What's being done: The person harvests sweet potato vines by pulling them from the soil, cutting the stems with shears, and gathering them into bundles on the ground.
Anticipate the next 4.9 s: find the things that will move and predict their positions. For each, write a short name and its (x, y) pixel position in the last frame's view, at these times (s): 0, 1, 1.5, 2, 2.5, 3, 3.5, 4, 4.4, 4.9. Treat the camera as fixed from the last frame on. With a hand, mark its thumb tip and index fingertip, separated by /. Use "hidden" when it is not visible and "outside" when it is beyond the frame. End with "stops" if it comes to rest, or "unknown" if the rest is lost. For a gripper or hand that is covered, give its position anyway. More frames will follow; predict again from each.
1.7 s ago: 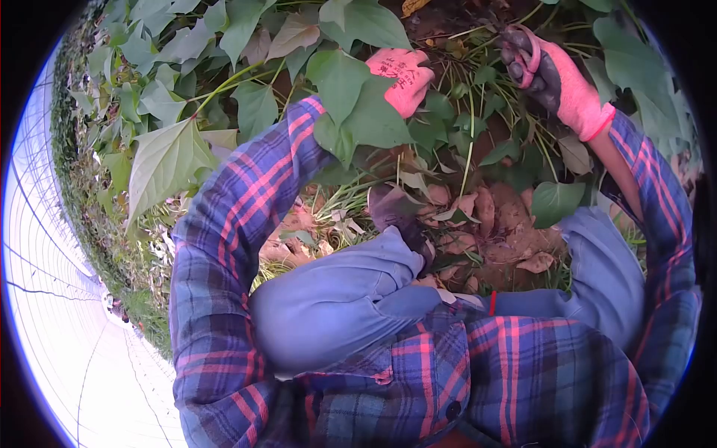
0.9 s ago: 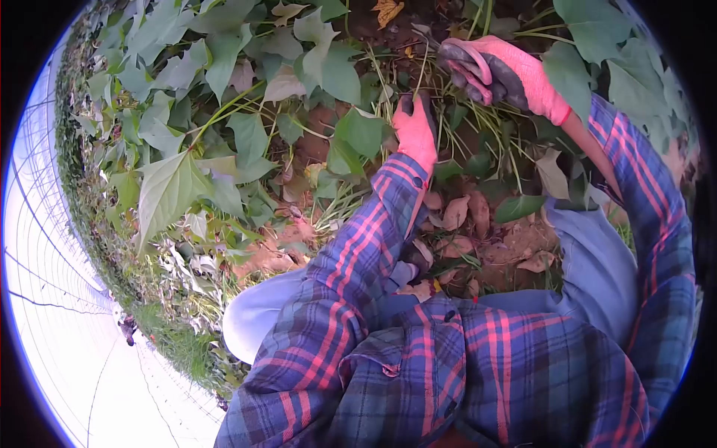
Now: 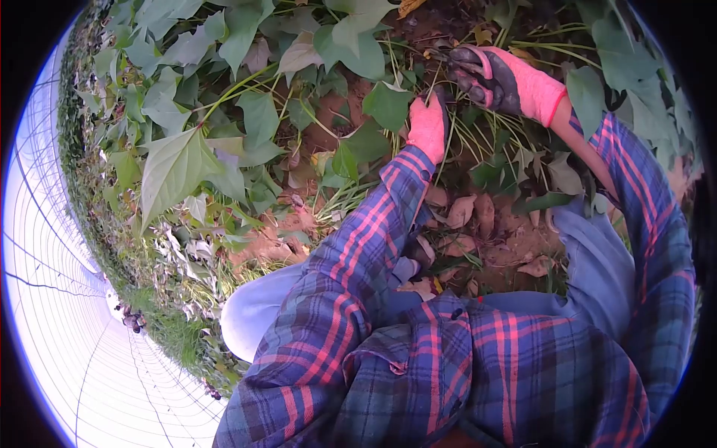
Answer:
pink-handled shears: (465, 63) (461, 69) (496, 70) (469, 19) (492, 63) (504, 46) (474, 82) (481, 79) (511, 59) (536, 39)
bundle of sweet potato vines: (476, 129) (477, 132) (480, 125) (500, 115) (504, 112) (532, 155) (542, 180) (525, 159) (509, 125) (550, 191)
left hand: (436, 91)/(440, 96) (432, 92)/(429, 78) (438, 67)/(442, 66) (444, 57)/(445, 59) (476, 57)/(472, 59) (564, 243)/(589, 225) (504, 134)/(512, 144) (473, 123)/(473, 126) (455, 71)/(462, 73) (566, 274)/(587, 267)
right hand: (461, 57)/(463, 68) (445, 57)/(455, 72) (492, 55)/(485, 69) (466, 30)/(463, 17) (494, 67)/(501, 62) (502, 53)/(505, 53) (481, 80)/(485, 67) (486, 74)/(486, 66) (513, 61)/(524, 61) (529, 37)/(527, 42)

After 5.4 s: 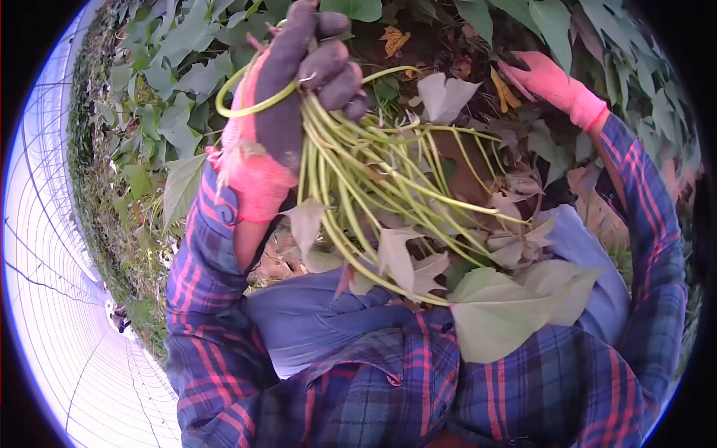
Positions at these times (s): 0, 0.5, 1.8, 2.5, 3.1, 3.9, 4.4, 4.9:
pink-handled shears: (506, 69) (369, 90) (464, 66) (466, 75) (434, 100) (383, 144) (379, 149) (324, 115)
bundle of sweet potato vines: (375, 168) (163, 227) (302, 195) (331, 260) (295, 268) (311, 311) (309, 300) (337, 276)
left hand: (296, 17)/(351, 20) (247, 204)/(239, 192) (346, 161)/(344, 157) (348, 171)/(345, 166) (364, 249)/(357, 241) (361, 279)/(357, 269) (374, 274)/(372, 266) (335, 187)/(334, 181)
right hand: (502, 62)/(502, 58) (381, 101)/(396, 95) (472, 59)/(463, 43) (467, 60)/(467, 49) (424, 59)/(434, 42) (371, 143)/(379, 124) (368, 151)/(374, 133) (314, 115)/(316, 101)

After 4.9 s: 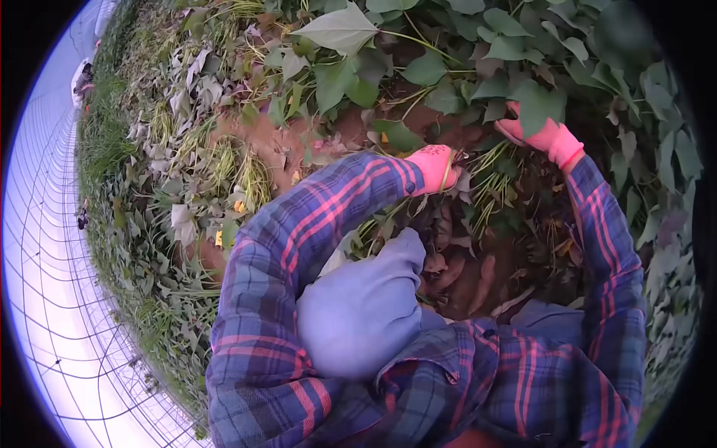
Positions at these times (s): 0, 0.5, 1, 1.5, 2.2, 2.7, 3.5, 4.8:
pink-handled shears: (504, 131) (538, 92) (553, 137) (502, 125) (531, 114) (510, 112) hidden (515, 108)
bundle of sweet potato vines: (381, 224) (380, 163) (411, 76) (392, 126) (417, 132) (421, 131) (417, 60) (452, 27)
left hand: (460, 172)/(453, 163) (421, 89)/(413, 85) (472, 90)/(474, 78) (461, 119)/(453, 108) (474, 73)/(470, 69) (471, 85)/(469, 72) (412, 29)/(407, 23) (516, 73)/(512, 70)
right hand: (503, 124)/(508, 118) (543, 76)/(531, 73) (550, 129)/(542, 120) (500, 125)/(506, 120) (536, 106)/(526, 103) (514, 99)/(505, 99) (526, 97)/(523, 106) (517, 113)/(515, 114)

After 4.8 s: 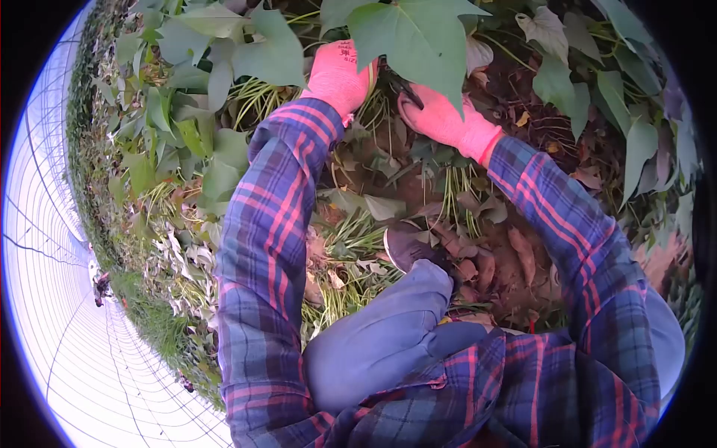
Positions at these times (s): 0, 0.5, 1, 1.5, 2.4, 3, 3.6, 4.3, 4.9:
pink-handled shears: (406, 93) (414, 93) (402, 92) (418, 92) (411, 78) (406, 77) (409, 84) (406, 78) (401, 82)
bundle of sweet potato vines: (269, 101) (273, 98) (273, 100) (264, 100) (286, 62) (299, 66) (287, 76) stops
left hand: (367, 66)/(362, 65) (348, 65)/(347, 58) (352, 65)/(349, 55) (345, 62)/(335, 47) (377, 45)/(386, 36) (373, 46)/(375, 38) (354, 57)/(355, 47) (356, 55)/(356, 38) (360, 58)/(358, 41)
right hand: (410, 99)/(413, 97) (408, 80)/(402, 95) (403, 77)/(398, 88) (420, 71)/(405, 80) (417, 60)/(418, 73) (403, 58)/(402, 65) (412, 64)/(403, 77) (404, 62)/(404, 73) (398, 67)/(391, 74)

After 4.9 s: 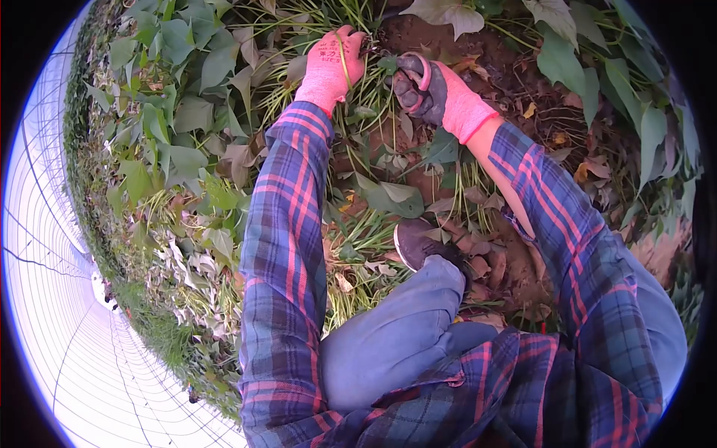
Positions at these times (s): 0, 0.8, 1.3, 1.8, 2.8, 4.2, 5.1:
pink-handled shears: (408, 74) (416, 70) (412, 78) (432, 76) (391, 88) (384, 76) (369, 85)
bundle of sweet potato vines: (286, 67) (285, 68) (285, 73) (216, 116) (275, 148) (294, 125) (286, 122)
left hand: (363, 52)/(361, 35) (356, 58)/(359, 37) (358, 59)/(360, 39) (161, 144)/(143, 139) (340, 97)/(335, 90) (325, 67)/(329, 61) (341, 68)/(332, 55)
right hand: (404, 59)/(398, 67) (411, 55)/(412, 71) (403, 58)/(408, 68) (425, 73)/(424, 82) (393, 95)/(400, 99) (379, 66)/(373, 76) (354, 72)/(366, 86)

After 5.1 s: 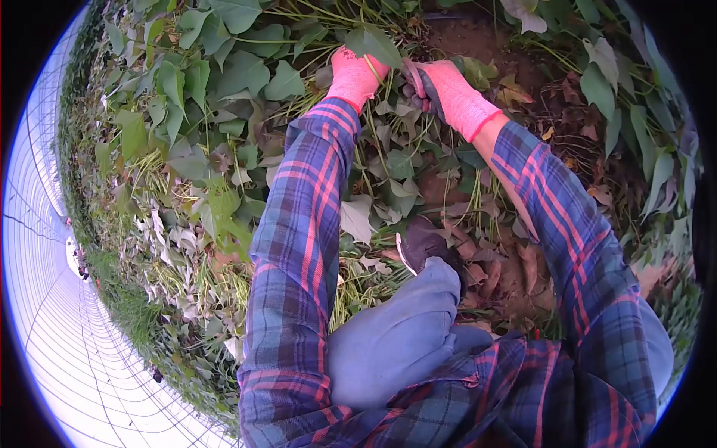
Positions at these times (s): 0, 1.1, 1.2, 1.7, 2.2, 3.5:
pink-handled shears: (413, 78) (427, 95) (422, 84) (427, 75) (420, 81) (430, 94)
bundle of sweet potato vines: (314, 99) (217, 154) (208, 154) (290, 75) (291, 77) (295, 131)
left hand: (384, 56)/(376, 42) (136, 176)/(127, 152) (142, 167)/(132, 146) (372, 46)/(374, 34) (371, 46)/(368, 43) (282, 80)/(273, 67)
right hand: (401, 63)/(410, 79) (420, 79)/(417, 91) (411, 66)/(409, 85) (420, 57)/(412, 65) (412, 64)/(411, 74) (421, 78)/(418, 87)

